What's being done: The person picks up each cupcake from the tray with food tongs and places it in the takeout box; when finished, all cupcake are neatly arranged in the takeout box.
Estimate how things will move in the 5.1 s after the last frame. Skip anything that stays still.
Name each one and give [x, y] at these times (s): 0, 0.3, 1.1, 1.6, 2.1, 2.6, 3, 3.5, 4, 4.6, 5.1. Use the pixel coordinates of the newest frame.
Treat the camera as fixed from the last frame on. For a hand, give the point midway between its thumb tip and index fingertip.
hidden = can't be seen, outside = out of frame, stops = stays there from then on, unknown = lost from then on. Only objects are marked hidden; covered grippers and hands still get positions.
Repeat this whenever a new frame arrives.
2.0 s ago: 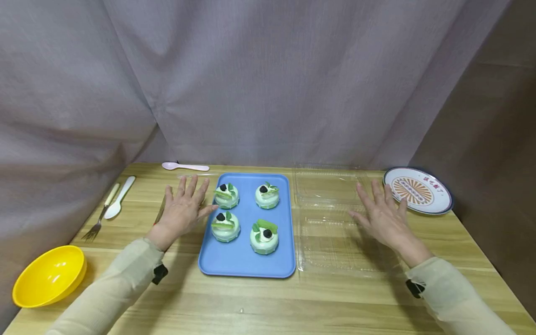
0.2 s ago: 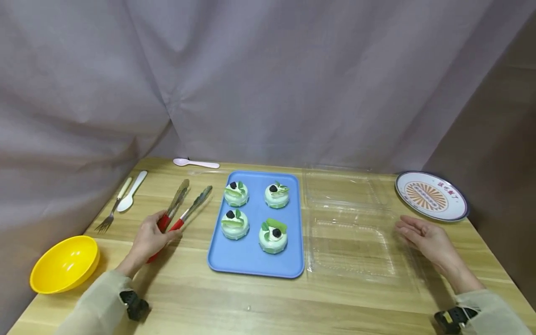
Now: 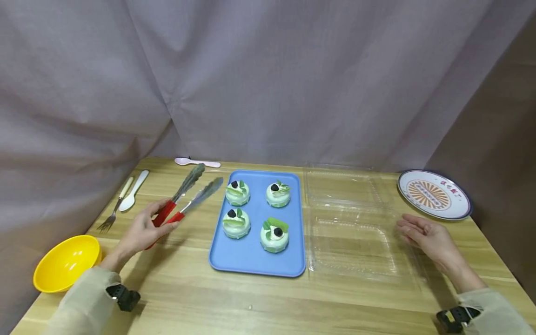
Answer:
red-handled metal tongs: [178, 207] [188, 223] [194, 231] [193, 230] [193, 218] [279, 213] [332, 227] [346, 242] [347, 243] [345, 241] [346, 236]
green cupcake with blackberry: [236, 223] [236, 223] [236, 223] [235, 225] [236, 210] [328, 219] [379, 245] [388, 257] stops
left hand: [186, 212] [195, 225] [201, 231] [201, 231] [201, 219] [283, 212] [335, 226] [348, 241] [348, 243] [349, 240] [351, 234]

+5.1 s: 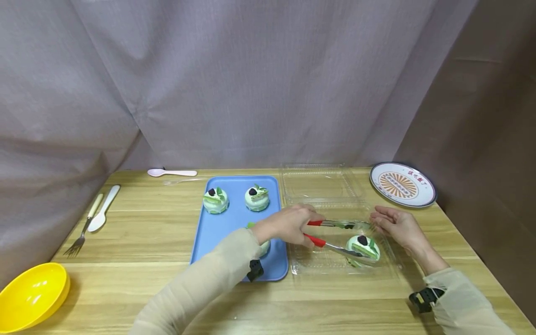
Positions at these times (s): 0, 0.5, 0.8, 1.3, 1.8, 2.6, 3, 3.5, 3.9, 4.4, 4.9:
red-handled metal tongs: [323, 234] [250, 221] [211, 232] [209, 239] [207, 239] [286, 215] [295, 217] [300, 218] stops
green cupcake with blackberry and kiwi slice: [260, 244] [260, 244] [260, 244] [260, 244] [257, 237] [335, 214] [337, 220] [341, 223] stops
left hand: [328, 231] [257, 221] [218, 232] [216, 239] [215, 238] [291, 213] [299, 215] [304, 216] stops

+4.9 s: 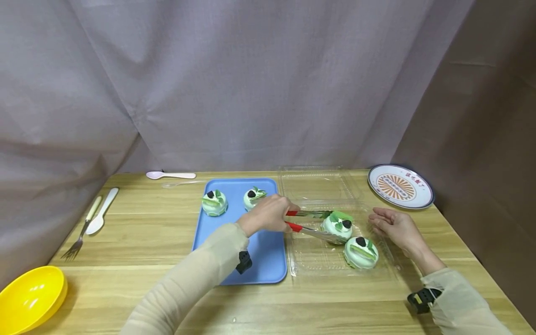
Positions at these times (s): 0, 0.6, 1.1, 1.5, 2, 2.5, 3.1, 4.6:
red-handled metal tongs: [300, 221] [301, 222] [298, 223] [280, 207] [179, 208] [176, 214] [177, 217] [286, 233]
green cupcake with blackberry: [214, 203] [214, 203] [214, 203] [214, 203] [214, 203] [214, 203] [217, 208] [328, 250]
left hand: [305, 221] [304, 222] [302, 222] [282, 206] [187, 208] [182, 214] [182, 218] [290, 231]

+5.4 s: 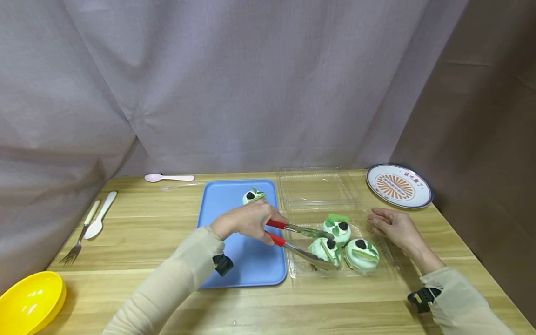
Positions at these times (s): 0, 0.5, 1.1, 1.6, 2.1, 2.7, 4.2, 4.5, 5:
red-handled metal tongs: [285, 234] [286, 234] [221, 204] [220, 209] [245, 208] [267, 213] [276, 214] stops
green cupcake with blackberry: [254, 197] [254, 197] [254, 197] [256, 203] [289, 202] [309, 220] [310, 227] [306, 231] [306, 231]
left hand: [290, 233] [291, 232] [228, 203] [226, 210] [250, 207] [273, 212] [280, 214] stops

